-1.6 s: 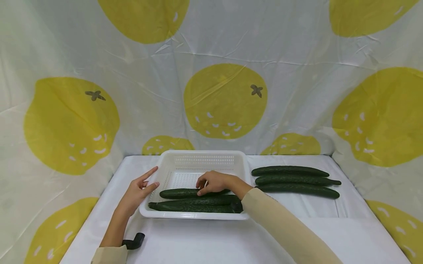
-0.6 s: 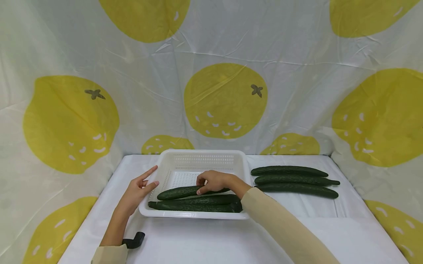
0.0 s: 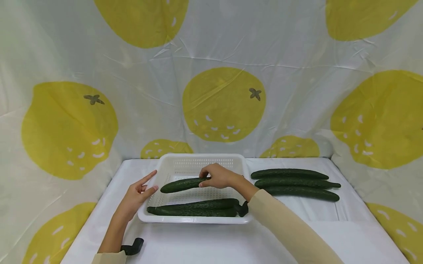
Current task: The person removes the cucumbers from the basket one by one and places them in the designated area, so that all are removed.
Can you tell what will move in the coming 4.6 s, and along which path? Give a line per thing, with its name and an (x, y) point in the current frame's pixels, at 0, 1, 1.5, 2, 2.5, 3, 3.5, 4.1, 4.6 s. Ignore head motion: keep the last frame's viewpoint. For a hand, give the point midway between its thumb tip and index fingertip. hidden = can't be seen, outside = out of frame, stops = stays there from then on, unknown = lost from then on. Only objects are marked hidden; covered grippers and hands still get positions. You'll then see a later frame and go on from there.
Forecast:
dark green cucumber: (194, 183) (221, 172) (241, 172) (261, 177) (281, 183) (294, 191) (299, 198) stops
right hand: (194, 184) (221, 174) (241, 175) (260, 179) (280, 184) (294, 192) (292, 199) (289, 199) (281, 191)

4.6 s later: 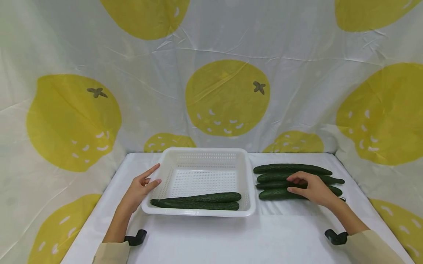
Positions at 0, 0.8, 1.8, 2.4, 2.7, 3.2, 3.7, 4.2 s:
long curved dark green cucumber: (198, 198) (198, 198) (198, 198) (198, 198) (198, 198) (197, 198) (195, 194) (193, 188)
right hand: (284, 186) (240, 173) (204, 185) (200, 193) (200, 197) (200, 200) (199, 198) (200, 190)

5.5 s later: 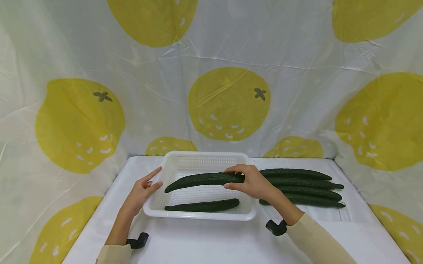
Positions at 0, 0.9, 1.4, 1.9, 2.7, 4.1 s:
long curved dark green cucumber: (210, 178) (252, 181) (276, 184) (294, 193) (304, 201) (303, 207)
right hand: (220, 181) (262, 184) (285, 190) (302, 198) (312, 204) (307, 205)

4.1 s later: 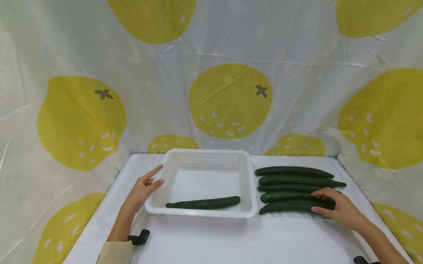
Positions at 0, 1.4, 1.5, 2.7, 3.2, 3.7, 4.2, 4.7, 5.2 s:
dark green cucumber: (204, 204) (204, 204) (204, 204) (204, 204) (204, 204) (204, 204) (204, 205) (205, 198) (206, 191)
right hand: (308, 203) (257, 178) (250, 179) (202, 189) (195, 195) (197, 206) (200, 208) (199, 200) (201, 193)

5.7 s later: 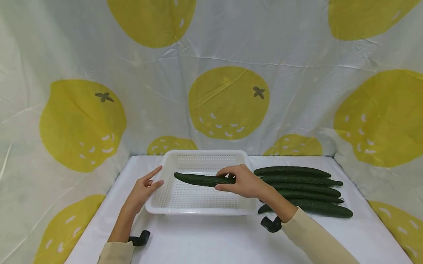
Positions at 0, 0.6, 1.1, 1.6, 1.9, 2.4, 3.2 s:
dark green cucumber: (213, 181) (241, 179) (267, 180) (289, 187) (298, 193) (306, 208) (302, 215)
right hand: (211, 185) (239, 182) (263, 182) (285, 189) (295, 195) (301, 211) (296, 218)

